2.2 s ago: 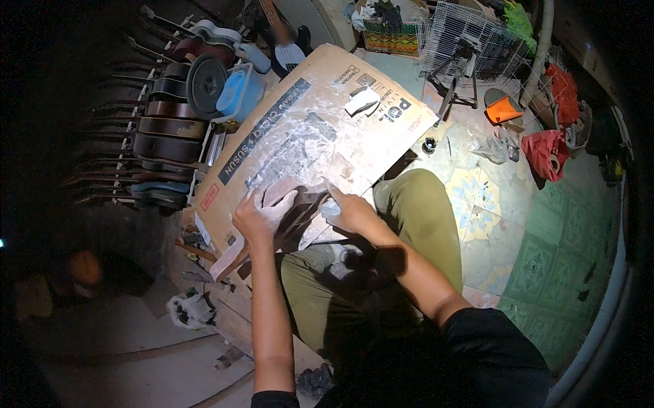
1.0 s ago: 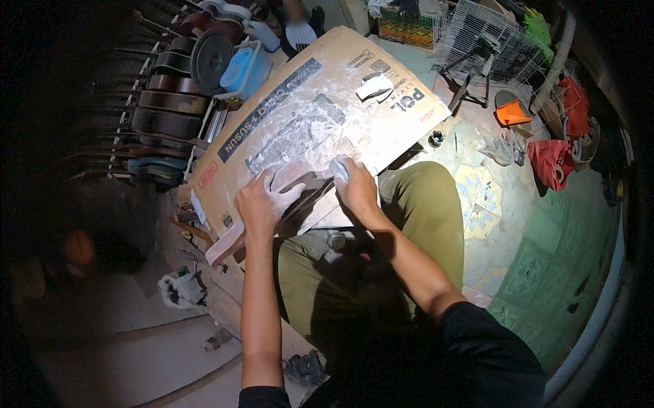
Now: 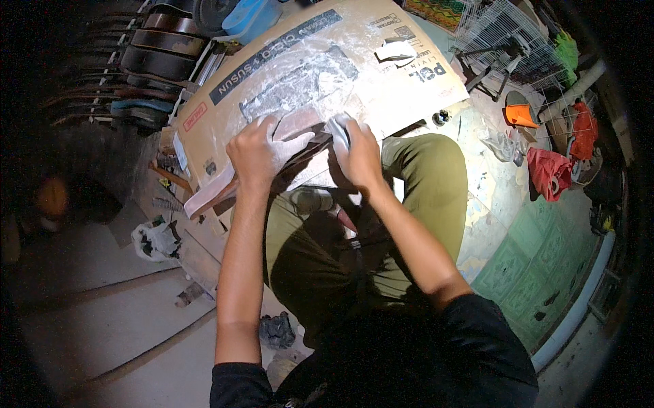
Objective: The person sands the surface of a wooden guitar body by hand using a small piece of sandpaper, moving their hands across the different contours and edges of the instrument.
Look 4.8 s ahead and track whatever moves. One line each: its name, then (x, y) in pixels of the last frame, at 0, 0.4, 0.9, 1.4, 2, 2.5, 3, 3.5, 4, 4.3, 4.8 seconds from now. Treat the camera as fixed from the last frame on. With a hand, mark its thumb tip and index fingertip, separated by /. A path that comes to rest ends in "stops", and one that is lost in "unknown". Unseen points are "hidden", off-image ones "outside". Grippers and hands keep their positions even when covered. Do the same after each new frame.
small folded gray sandpaper: (337, 131) (337, 120) (338, 123) (348, 123) (341, 135) (344, 135) (348, 132) (351, 135) (347, 137) (349, 126) (336, 130)
left hand: (293, 131)/(280, 115) (281, 126)/(281, 111) (303, 132)/(281, 116) (298, 133)/(284, 116) (302, 135)/(281, 117) (304, 132)/(281, 116) (279, 127)/(283, 112) (265, 127)/(274, 112) (299, 127)/(273, 112) stops
right hand: (340, 139)/(343, 121) (340, 133)/(341, 114) (341, 133)/(342, 114) (348, 133)/(350, 115) (345, 137)/(350, 120) (344, 140)/(350, 122) (344, 140)/(357, 123) (334, 139)/(361, 133) (339, 139)/(363, 137) (342, 135)/(350, 120) (335, 138)/(347, 119)

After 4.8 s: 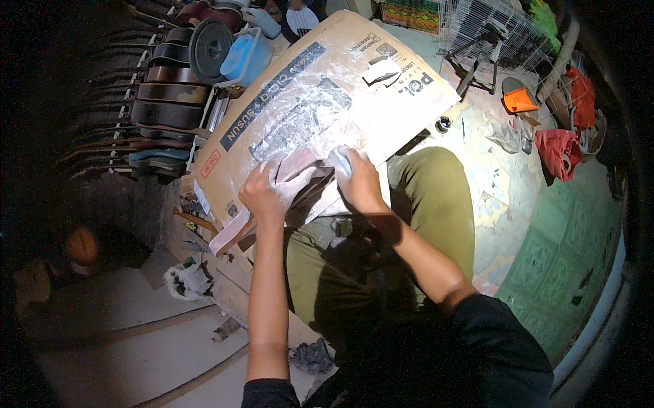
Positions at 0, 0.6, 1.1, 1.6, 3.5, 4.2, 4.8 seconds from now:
wooden guitar body: (273, 197) (280, 191) (284, 191) (283, 189) (286, 160) stops
small folded gray sandpaper: (340, 160) (359, 147) (362, 186) (351, 186) (346, 167) (346, 178) (357, 165)
left hand: (303, 168)/(281, 157) (297, 166)/(282, 157) (305, 167)/(281, 156) (291, 172)/(270, 149) (298, 163)/(303, 139) (294, 150)/(283, 133) (302, 143)/(286, 137)
right hand: (341, 168)/(349, 148) (356, 154)/(363, 141) (350, 189)/(357, 155) (353, 186)/(365, 163) (344, 179)/(358, 122) (343, 180)/(353, 174) (354, 168)/(362, 167)

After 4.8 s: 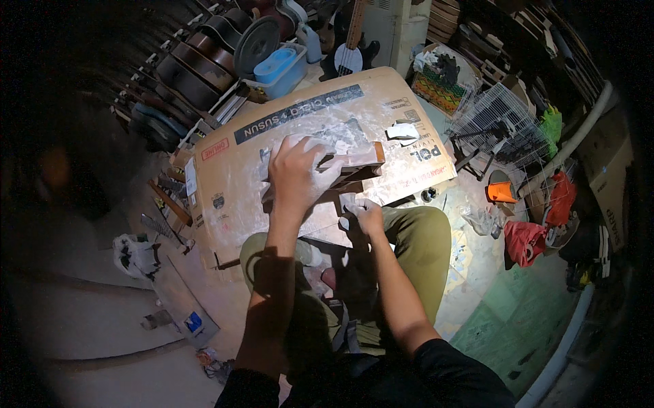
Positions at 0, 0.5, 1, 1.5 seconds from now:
small folded gray sandpaper: (352, 203) (381, 215) (377, 186) (371, 181)
right hand: (349, 205)/(354, 206) (382, 205)/(381, 211) (368, 196)/(373, 171) (367, 200)/(361, 170)

